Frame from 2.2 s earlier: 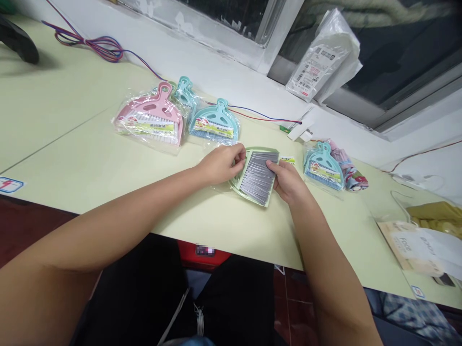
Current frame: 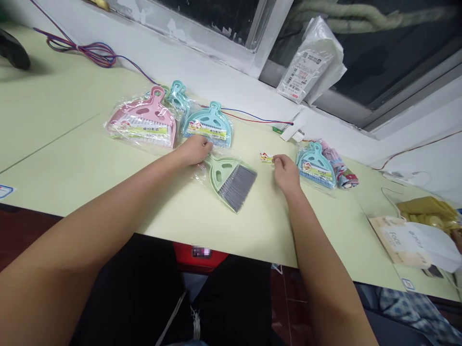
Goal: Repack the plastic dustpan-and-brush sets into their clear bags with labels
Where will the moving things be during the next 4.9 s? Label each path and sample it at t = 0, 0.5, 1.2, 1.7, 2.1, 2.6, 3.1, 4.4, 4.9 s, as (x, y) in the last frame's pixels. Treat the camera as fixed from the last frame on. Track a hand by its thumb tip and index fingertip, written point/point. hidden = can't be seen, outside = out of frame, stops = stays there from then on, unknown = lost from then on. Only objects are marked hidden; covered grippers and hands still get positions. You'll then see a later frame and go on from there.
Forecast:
yellow-green paper label: (269, 159) (273, 161) (246, 171) (241, 174) (238, 180) (237, 175) (237, 174) (231, 177) (233, 183)
right hand: (273, 159)/(271, 158) (261, 163)/(265, 166) (243, 185)/(241, 189) (243, 190)/(235, 191) (242, 197)/(236, 199) (240, 190)/(229, 192) (236, 191)/(226, 194) (228, 192)/(223, 194) (235, 188)/(236, 183)

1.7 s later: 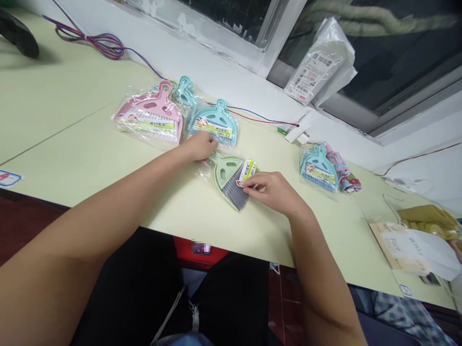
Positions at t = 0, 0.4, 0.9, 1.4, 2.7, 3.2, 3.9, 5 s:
yellow-green paper label: (246, 173) (244, 179) (243, 174) (242, 173) (236, 175) (237, 181) (238, 180) (245, 182)
right hand: (247, 189)/(240, 189) (246, 196)/(241, 198) (244, 189)/(234, 190) (240, 189)/(230, 192) (233, 190)/(227, 192) (240, 186)/(240, 182) (264, 168)/(263, 177) (268, 162)/(264, 165)

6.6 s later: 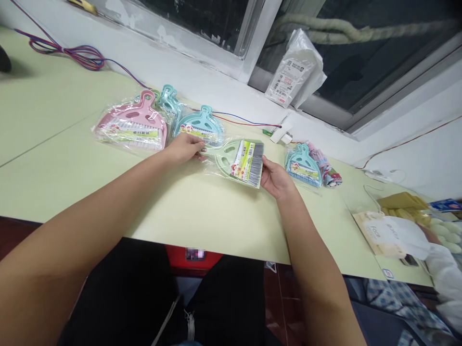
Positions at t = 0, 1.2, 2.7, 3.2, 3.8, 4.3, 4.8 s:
green dustpan and brush set: (238, 161) (233, 158) (246, 187) (307, 180) (304, 175) stops
clear plastic bag: (231, 161) (236, 161) (247, 191) (307, 183) (304, 178) stops
yellow-green paper label: (243, 160) (238, 159) (245, 188) (307, 182) (305, 178) stops
left hand: (208, 146)/(204, 150) (203, 144)/(203, 146) (222, 154)/(218, 160) (222, 158)/(218, 163) (228, 153)/(223, 161) (237, 158)/(227, 182) (233, 156)/(218, 171)
right hand: (259, 156)/(255, 156) (264, 161)/(264, 168) (231, 161)/(235, 160) (307, 159)/(312, 162) (307, 132)/(311, 130) (230, 151)/(225, 149) (216, 143)/(223, 145)

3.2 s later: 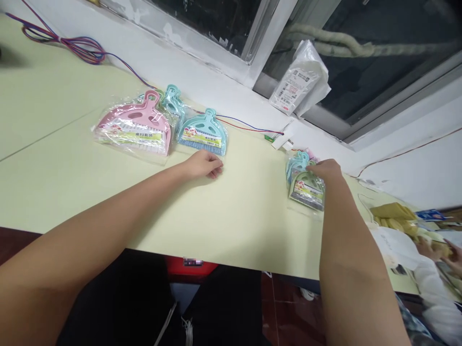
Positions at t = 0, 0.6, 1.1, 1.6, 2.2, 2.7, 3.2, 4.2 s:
light blue dustpan: (204, 133) (204, 133) (204, 133) (204, 133) (211, 143) (228, 162) stops
light blue hand brush: (203, 136) (203, 136) (203, 136) (203, 136) (211, 147) (228, 165) stops
clear plastic bag: (202, 137) (202, 137) (202, 137) (202, 137) (210, 149) (227, 168) (229, 173) (225, 169)
yellow-green paper label: (202, 137) (202, 137) (202, 137) (202, 137) (212, 148) (228, 166) (230, 170) (231, 169)
left hand: (227, 164)/(223, 170) (234, 161)/(228, 168) (245, 168)/(232, 191) (239, 165)/(224, 179) (235, 176)/(230, 171) (227, 155)/(222, 152) unknown
right hand: (307, 168)/(312, 170) (311, 142)/(314, 140) (236, 158)/(230, 155) (220, 148)/(226, 150) (236, 156)/(234, 159) (249, 166)/(248, 168) (258, 163)/(258, 164) (245, 168)/(246, 176)

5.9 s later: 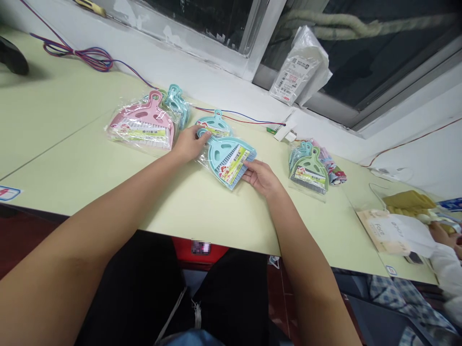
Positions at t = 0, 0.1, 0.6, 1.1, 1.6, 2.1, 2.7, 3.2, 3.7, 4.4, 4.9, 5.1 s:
light blue dustpan: (230, 159) (230, 159) (235, 161) (254, 154) (265, 149) (245, 159) (257, 156) (247, 162) (245, 168) stops
light blue hand brush: (230, 160) (231, 160) (235, 162) (255, 156) (266, 151) (246, 159) (258, 157) (248, 163) (247, 169) stops
clear plastic bag: (224, 160) (225, 160) (223, 160) (218, 152) (217, 152) (215, 159) (220, 164) (221, 170) (220, 170) (216, 173) stops
yellow-green paper label: (234, 164) (235, 165) (240, 165) (261, 158) (270, 154) (254, 161) (266, 156) (257, 161) (256, 167) (255, 169) (270, 161) (266, 164)
left hand: (211, 133)/(207, 131) (211, 132)/(207, 132) (222, 147)/(213, 137) (210, 135)/(203, 134) (205, 139)/(201, 131) (216, 157)/(217, 145) (220, 158)/(221, 144) (223, 170)/(221, 151) (221, 166)/(217, 148) (223, 167)/(227, 153) (222, 165)/(225, 154) (220, 163)/(224, 154)
right hand: (242, 162)/(242, 159) (242, 163)/(242, 160) (243, 164)/(247, 158) (263, 158)/(267, 153) (274, 156)/(280, 152) (255, 161)/(258, 155) (267, 159)/(269, 156) (258, 162)/(260, 158) (257, 168)/(257, 164) (247, 165)/(263, 161) (267, 165)/(275, 154) (269, 162)/(275, 153)

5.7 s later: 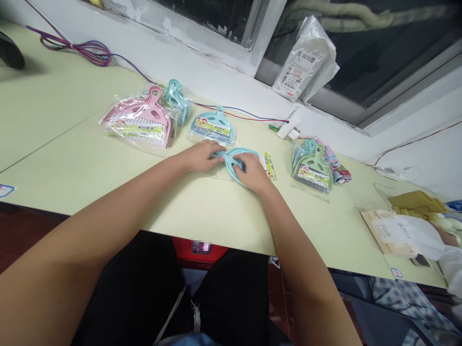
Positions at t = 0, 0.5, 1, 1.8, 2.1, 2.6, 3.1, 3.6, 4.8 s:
light blue hand brush: (237, 161) (236, 160) (247, 156) (274, 166) (268, 174) (269, 178) (266, 187) stops
left hand: (225, 159)/(227, 151) (226, 159)/(230, 155) (227, 161)/(230, 155) (221, 155)/(222, 148) (220, 154)/(221, 147) (218, 147)/(218, 144) (216, 145)/(215, 147) (216, 145)/(215, 148) (180, 105)/(186, 119)
right hand: (235, 165)/(231, 159) (233, 163)/(228, 157) (235, 162)/(229, 157) (275, 156)/(275, 150) (270, 164)/(271, 161) (270, 168)/(273, 165) (264, 177)/(268, 174) (270, 166)/(271, 167) (286, 152)/(281, 158)

